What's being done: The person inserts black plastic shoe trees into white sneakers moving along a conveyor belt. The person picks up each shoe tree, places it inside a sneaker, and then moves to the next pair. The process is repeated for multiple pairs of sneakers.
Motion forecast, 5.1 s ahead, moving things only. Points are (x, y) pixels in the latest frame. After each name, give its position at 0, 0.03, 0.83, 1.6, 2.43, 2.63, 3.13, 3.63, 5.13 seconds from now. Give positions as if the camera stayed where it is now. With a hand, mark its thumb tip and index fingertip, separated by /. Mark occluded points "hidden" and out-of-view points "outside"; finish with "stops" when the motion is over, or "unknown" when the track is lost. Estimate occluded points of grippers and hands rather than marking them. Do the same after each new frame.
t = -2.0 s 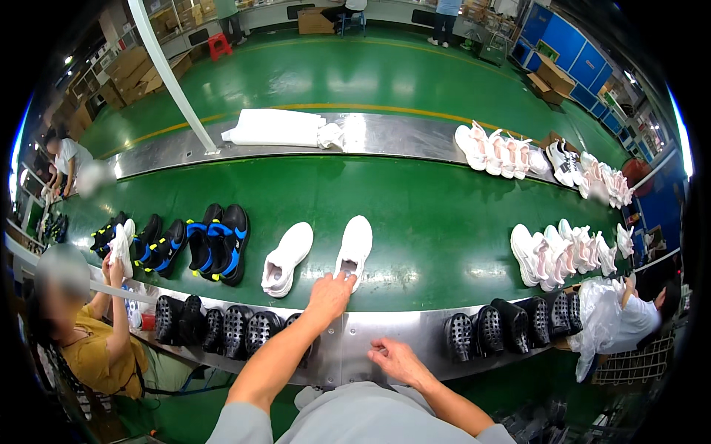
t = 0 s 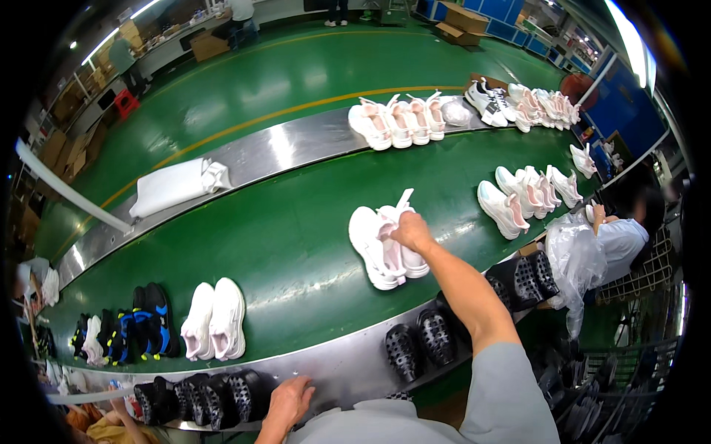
white sneaker with strap: (373, 248) (362, 251) (323, 267) (323, 267) (323, 267) (323, 267) (323, 267) (323, 267) (307, 273)
white sneaker with strap: (404, 240) (392, 243) (355, 267) (355, 267) (352, 257) (346, 261) (334, 268) stops
black plastic shoe tree: (402, 352) (402, 352) (402, 352) (370, 306) (360, 271) (358, 263) hidden hidden hidden
black plastic shoe tree: (220, 401) (220, 401) (220, 401) (220, 401) (220, 401) (220, 401) (220, 401) (220, 401) (330, 293)
left hand: (312, 388)/(310, 379) (312, 388)/(310, 379) (339, 390)/(338, 378) (364, 309)/(352, 286) (352, 258)/(352, 254) (354, 272)/(346, 259) (314, 349)/(310, 348) (258, 416)/(235, 414) (323, 265)/(318, 265)
right hand: (384, 234)/(399, 219) (378, 237)/(392, 224) (410, 375)/(427, 373) (379, 326)/(396, 331) (354, 270)/(360, 273) (375, 279)/(378, 279) (352, 312)/(355, 316) (310, 342)/(315, 341) (336, 297)/(356, 298)

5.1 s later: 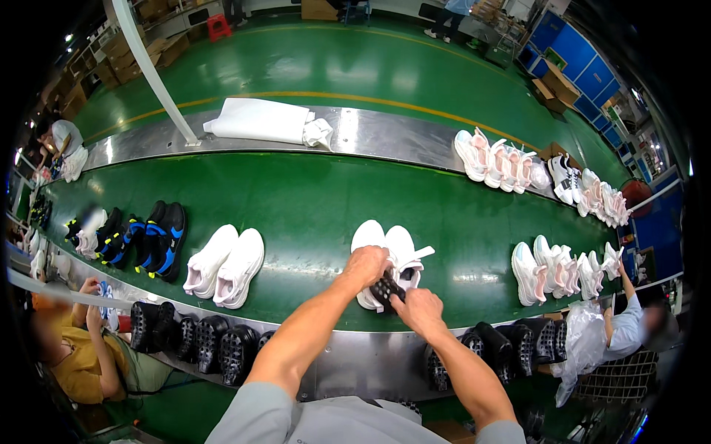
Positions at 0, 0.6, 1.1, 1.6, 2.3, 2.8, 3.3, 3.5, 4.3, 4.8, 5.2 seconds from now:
white sneaker with strap: (369, 262) (369, 266) (364, 266) (309, 261) stops
white sneaker with strap: (402, 263) (402, 263) (396, 270) (343, 266) stops
white sneaker with strap: (528, 273) (528, 273) (528, 273) (528, 273) (528, 273) (512, 274) (520, 270) (522, 275) (390, 259) stops
white sneaker with strap: (545, 264) (545, 264) (545, 264) (545, 264) (545, 264) (545, 264) (541, 262) (543, 269) (437, 264) stops
left hand: (390, 262)/(383, 259) (386, 269)/(379, 268) (357, 285)/(352, 263) (350, 312)/(348, 311) (349, 345)/(346, 346) (348, 355)/(342, 353) (355, 363)/(348, 357) (354, 365)/(345, 361) (360, 358)/(356, 353) (356, 355)/(355, 352) (416, 363)/(419, 337)
right hand: (392, 296)/(407, 304) (370, 284)/(373, 283) (403, 287)/(407, 281) (359, 345)/(364, 339) (439, 365)/(440, 358) (526, 284)/(529, 286) (534, 276)/(548, 269) (529, 275)/(539, 271) (453, 325)/(460, 326) (430, 389)/(447, 388) (429, 389)/(440, 386)

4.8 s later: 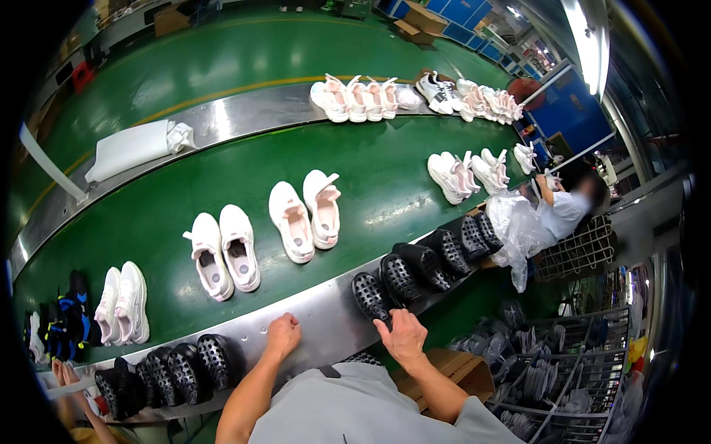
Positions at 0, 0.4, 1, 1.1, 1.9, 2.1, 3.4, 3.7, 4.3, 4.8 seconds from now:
white sneaker with strap: (291, 222) (291, 222) (291, 222) (291, 222) (291, 222) (291, 222) (291, 222) (291, 222) (271, 231) (267, 230)
white sneaker with strap: (322, 209) (322, 209) (322, 209) (316, 203) (307, 203) (299, 210) stops
black plastic shoe tree: (371, 296) (353, 297) (339, 244) (335, 235) (316, 202) (305, 210) stops
black plastic shoe tree: (189, 373) (189, 373) (189, 373) (189, 373) (189, 373) (189, 373) (277, 294) (297, 264) (283, 233) hidden
left hand: (296, 326)/(294, 324) (340, 302)/(335, 279) (321, 231)/(301, 215) (317, 211)/(302, 191) (313, 210)/(309, 199) (324, 264)/(320, 255) (272, 265)/(267, 253) (288, 239)/(281, 234) (279, 223)/(276, 225) (268, 235)/(262, 221)
right hand: (377, 323)/(393, 315) (369, 322)/(379, 314) (343, 253)/(354, 263) (342, 240)/(353, 252) (321, 213)/(324, 212) (338, 221)/(339, 223) (291, 303)/(306, 303) (304, 283)/(331, 281) (279, 245)/(290, 239) (283, 243)/(283, 235)

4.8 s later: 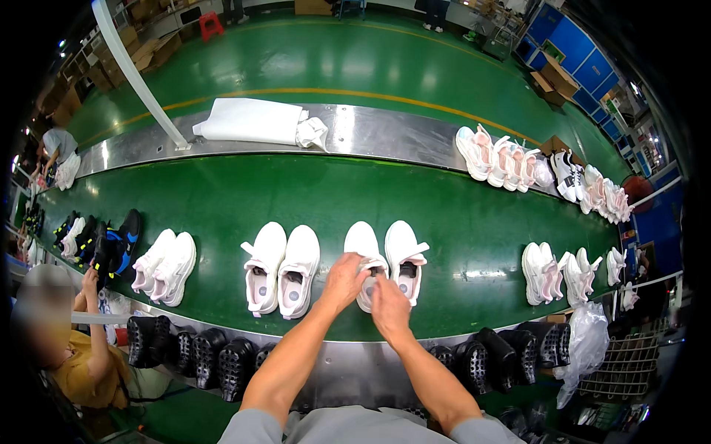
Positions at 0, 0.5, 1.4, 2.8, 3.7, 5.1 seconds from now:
white sneaker with strap: (366, 264) (376, 276) (369, 286) (368, 350) (347, 285) (342, 287)
white sneaker with strap: (404, 262) (404, 262) (404, 262) (404, 262) (404, 262) (387, 287)
left hand: (365, 272)/(364, 256) (363, 293)/(373, 273) (372, 308)/(375, 303) (353, 341)/(374, 327) (334, 307)/(322, 300) (367, 291)/(361, 279)
right hand: (377, 287)/(380, 279) (394, 292)/(399, 274) (402, 276)/(394, 284) (376, 349)/(379, 353) (375, 295)/(380, 292) (391, 301)/(382, 294)

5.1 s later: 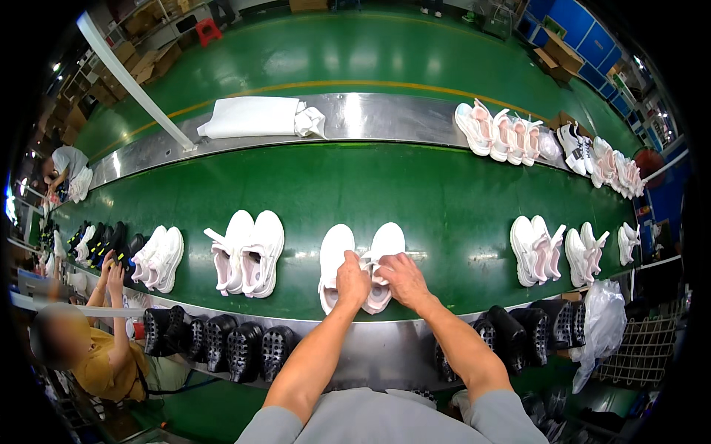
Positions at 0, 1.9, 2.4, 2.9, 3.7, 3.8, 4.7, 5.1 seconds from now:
white sneaker with strap: (337, 266) (320, 276) stops
white sneaker with strap: (383, 266) (371, 274) (374, 269) (365, 270) (318, 259) stops
white sneaker with strap: (523, 251) (523, 251) (523, 251) (523, 251) (518, 253) (513, 253) (421, 259) (388, 261)
white sneaker with strap: (544, 248) (544, 248) (544, 248) (544, 248) (541, 251) (536, 251) (455, 261) (438, 276)
left hand: (365, 271)/(358, 260) (359, 292)/(353, 298) (377, 304)/(374, 300) (358, 292)/(359, 284) (351, 317)/(351, 310) (348, 321)/(348, 316) (368, 329)/(369, 324) (368, 336)/(370, 330)
right hand: (390, 281)/(379, 274) (375, 284)/(376, 290) (384, 294)/(388, 301) (372, 295)/(378, 298) (521, 260)/(529, 257) (520, 261)/(528, 257) (441, 259)/(448, 257) (495, 332)/(494, 336)

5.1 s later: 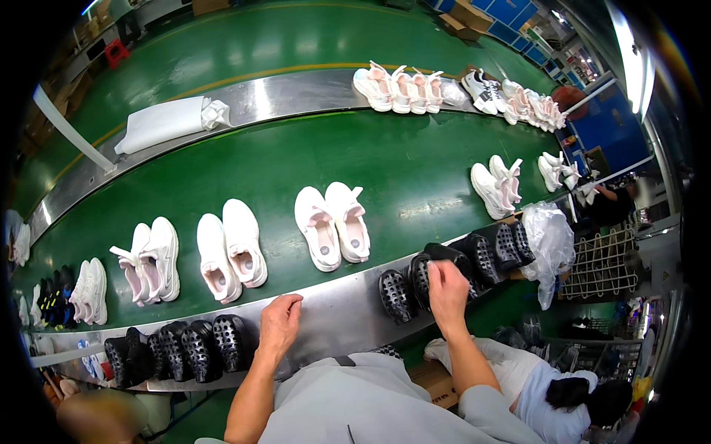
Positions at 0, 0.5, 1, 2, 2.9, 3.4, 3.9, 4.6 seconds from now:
white sneaker with strap: (317, 228) (317, 228) (317, 228) (317, 228) (317, 228) (317, 228) (317, 228) (293, 231)
white sneaker with strap: (348, 222) (348, 222) (348, 222) (334, 218) (319, 224) stops
black plastic shoe tree: (396, 295) (396, 295) (346, 279) hidden hidden hidden hidden hidden
black plastic shoe tree: (201, 350) (201, 350) (201, 350) (201, 350) (201, 350) (266, 309) (301, 288) hidden
left hand: (298, 304)/(299, 299) (333, 306)/(332, 297) (362, 291)/(355, 278) (338, 222)/(339, 219) (228, 379)/(206, 377) (270, 351)/(250, 341) (295, 262)/(288, 250) (297, 229)/(295, 227)
right hand: (427, 265)/(429, 270) (399, 324)/(413, 317) (361, 306)/(377, 306) (332, 237)/(340, 235) (314, 283)/(315, 282) (284, 315)/(277, 315) (316, 312)/(341, 309) (295, 252)/(304, 248)

